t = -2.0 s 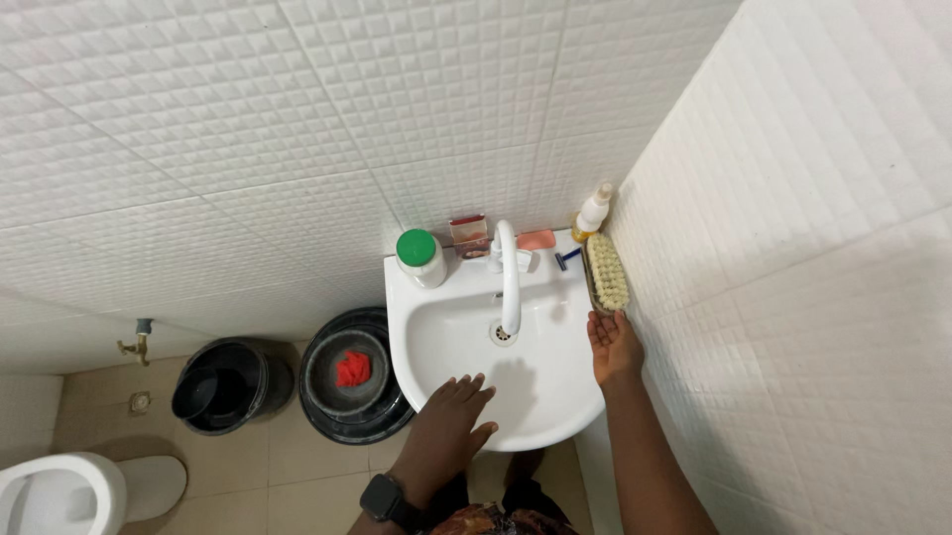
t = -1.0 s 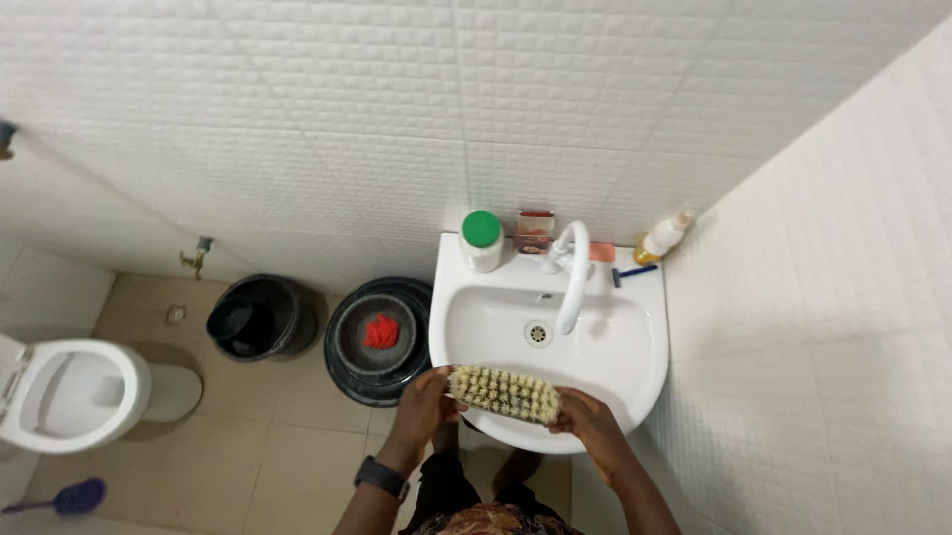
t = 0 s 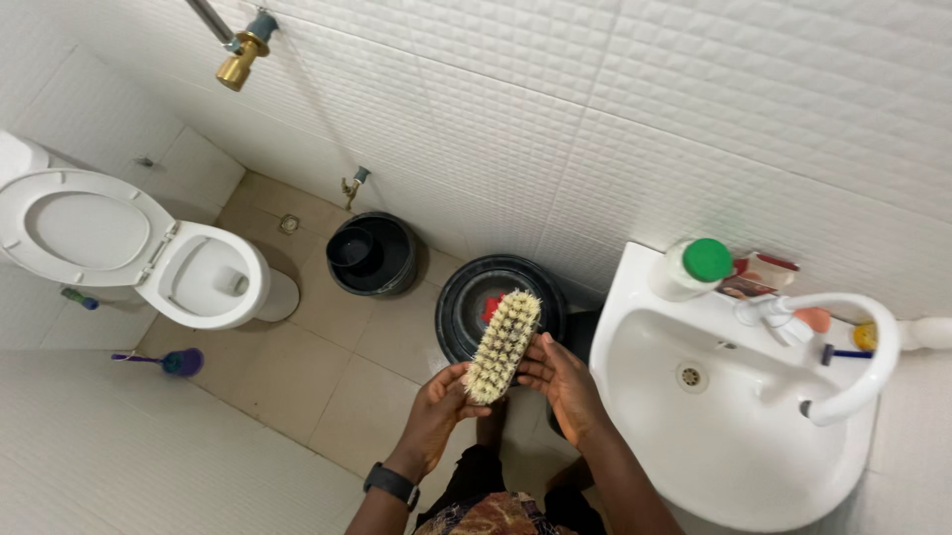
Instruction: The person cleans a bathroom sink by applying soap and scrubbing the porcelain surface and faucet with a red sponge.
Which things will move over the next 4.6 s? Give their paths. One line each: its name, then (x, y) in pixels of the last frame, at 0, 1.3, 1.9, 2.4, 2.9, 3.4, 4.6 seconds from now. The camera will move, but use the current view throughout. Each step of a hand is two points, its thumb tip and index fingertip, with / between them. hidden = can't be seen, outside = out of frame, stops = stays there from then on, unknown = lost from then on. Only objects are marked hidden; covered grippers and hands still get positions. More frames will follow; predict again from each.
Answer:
scrub brush with cream bristles: (501, 346) (541, 348) (528, 330) (535, 323) (525, 335) stops
grey bowl with red sponge: (489, 309) (486, 319) (473, 317) (476, 319) (470, 326) (484, 331) (470, 328)
white jar with green lid: (692, 269) (692, 269) (692, 269) (692, 269) (692, 269) (701, 283) (494, 265)
left hand: (467, 376)/(479, 367) (460, 340)/(453, 340) (450, 341)/(442, 342) (463, 348)/(458, 351) (485, 376)/(449, 373) (500, 374)/(474, 360) (459, 362)/(452, 363)
right hand: (547, 335)/(519, 339) (551, 354)/(555, 350) (539, 332)/(541, 325) (532, 333)/(544, 330) (555, 362)/(540, 357) (667, 279)/(735, 263) (487, 274)/(499, 244)

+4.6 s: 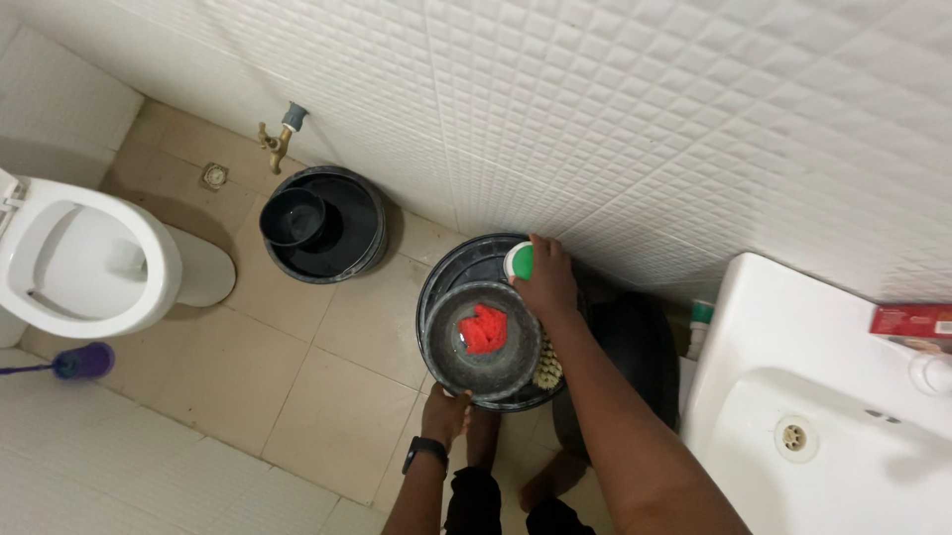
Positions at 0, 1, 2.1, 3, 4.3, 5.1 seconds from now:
grey bowl with red sponge: (482, 340) (509, 383) stops
white jar with green lid: (522, 263) (578, 310) stops
red soap box: (913, 322) outside (841, 334) (768, 431) (763, 503) (806, 511)
left hand: (470, 393)/(459, 388) (793, 503)/(777, 436) outside outside outside outside
right hand: (515, 280)/(533, 235) outside outside outside outside outside

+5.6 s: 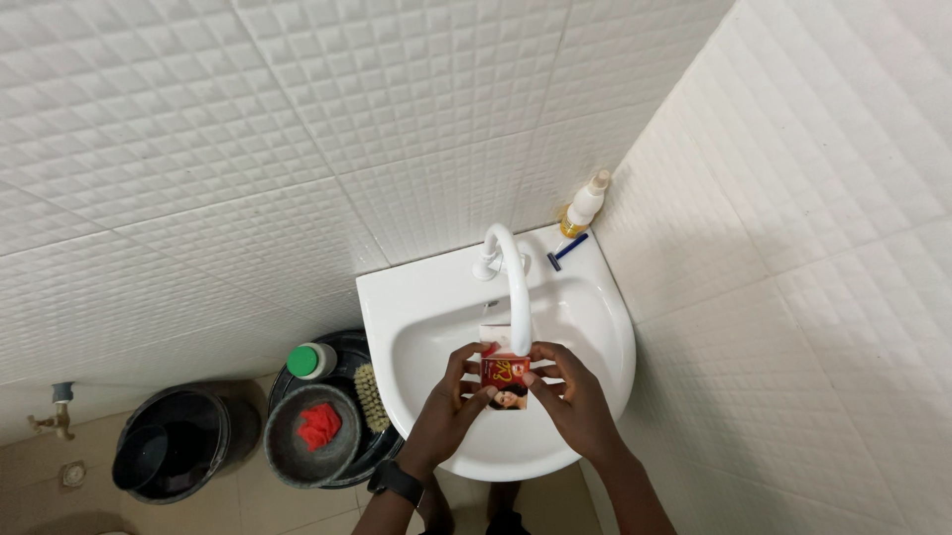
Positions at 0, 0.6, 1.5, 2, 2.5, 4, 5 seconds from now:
red soap box: (504, 380) (505, 396) (493, 395) (485, 395) (468, 405) (339, 422) (262, 398)
left hand: (495, 388)/(484, 343) (493, 404)/(485, 348) (481, 397)/(477, 356) (472, 401)/(463, 355) (449, 412)/(447, 356) (345, 446)/(317, 398) (293, 466)/(269, 468)
right hand: (524, 376)/(528, 348) (534, 352)/(534, 343) (511, 375)/(514, 360) (505, 363)/(505, 358) (487, 371)/(490, 369) (330, 428)/(342, 409) (267, 391)/(260, 361)

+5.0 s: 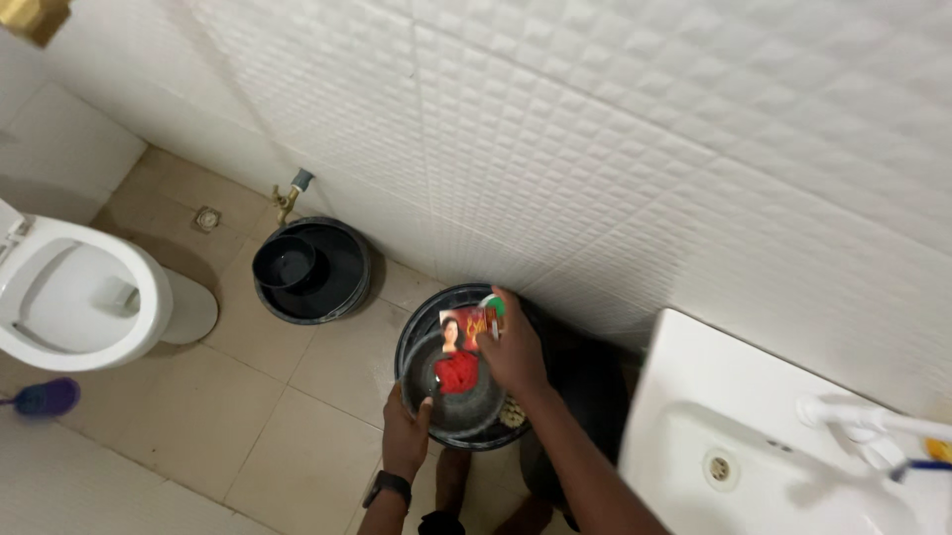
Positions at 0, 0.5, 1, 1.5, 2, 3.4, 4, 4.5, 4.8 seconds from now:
grey bowl with red sponge: (454, 382) (447, 383) (453, 382) (479, 397) stops
red soap box: (469, 328) (427, 301) (442, 314) (481, 328) stops
blue razor: (922, 467) (922, 467) (922, 467) (922, 467) (922, 467) outside (543, 362) (524, 337) (535, 337)
left hand: (429, 400)/(400, 379) (413, 420)/(401, 396) (419, 414)/(395, 394) (458, 432)/(443, 396) outside (639, 507)/(640, 492) (514, 429)/(515, 420) (481, 411)/(484, 398) (487, 415)/(489, 411)
right hand: (486, 332)/(497, 294) (447, 292)/(448, 279) (442, 302)/(448, 286) (490, 403)/(494, 361) outside outside (544, 378)/(547, 369) (525, 337)/(525, 336) (532, 349)/(537, 344)

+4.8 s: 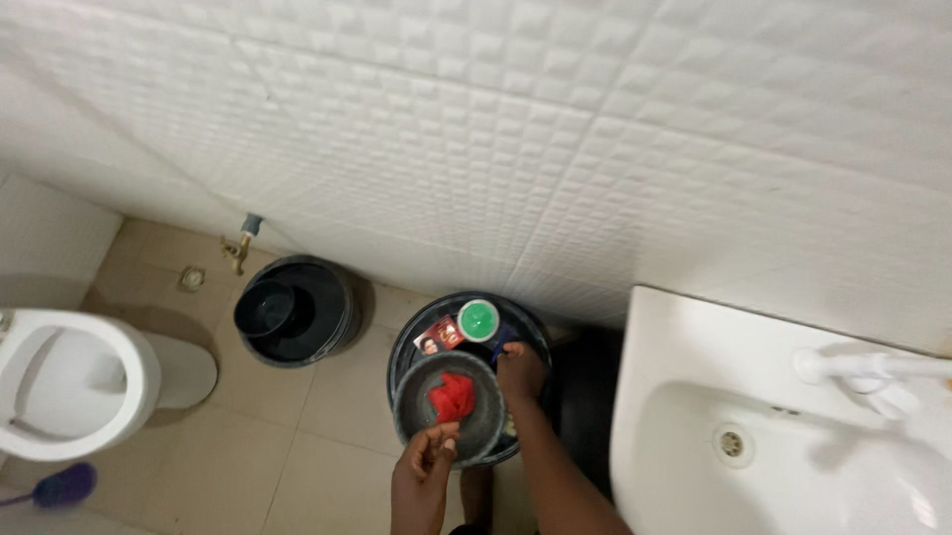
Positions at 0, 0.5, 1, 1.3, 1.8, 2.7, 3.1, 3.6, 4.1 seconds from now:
blue razor: (503, 343) (510, 363) stops
white and yellow bottle: outside outside outside outside outside (656, 465) (604, 398) (553, 435) (558, 384)
left hand: (447, 440)/(451, 434) (593, 497)/(597, 475) (724, 533)/(721, 507) outside/(731, 533) outside (590, 514)/(589, 479) (493, 493)/(487, 453) (485, 516)/(467, 470) (460, 505)/(453, 467)
right hand: (502, 356)/(507, 350) (622, 499)/(613, 477) outside outside outside outside/(769, 504) (687, 458)/(694, 428) (591, 490)/(601, 450) (562, 416)/(578, 390)

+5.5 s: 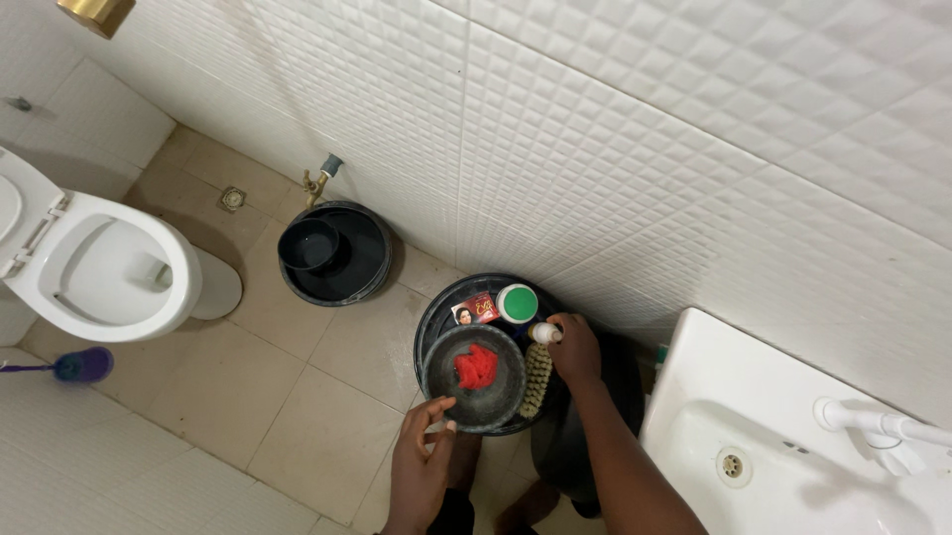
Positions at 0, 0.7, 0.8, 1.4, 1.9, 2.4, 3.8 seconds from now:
white and yellow bottle: (546, 333) (549, 330) (549, 329) (533, 386) (520, 446) (506, 502) (433, 484)
left hand: (449, 424)/(453, 401) (454, 418)/(456, 394) (453, 419)/(456, 395) (536, 429)/(509, 368) (527, 457)/(513, 420) (526, 511)/(513, 472) (441, 496)/(442, 454)
right hand: (550, 342)/(552, 322) (555, 342)/(555, 326) (559, 335)/(559, 323) (548, 380)/(560, 368) (521, 432)/(560, 455) (510, 476)/(535, 497) (435, 528)/(449, 471)

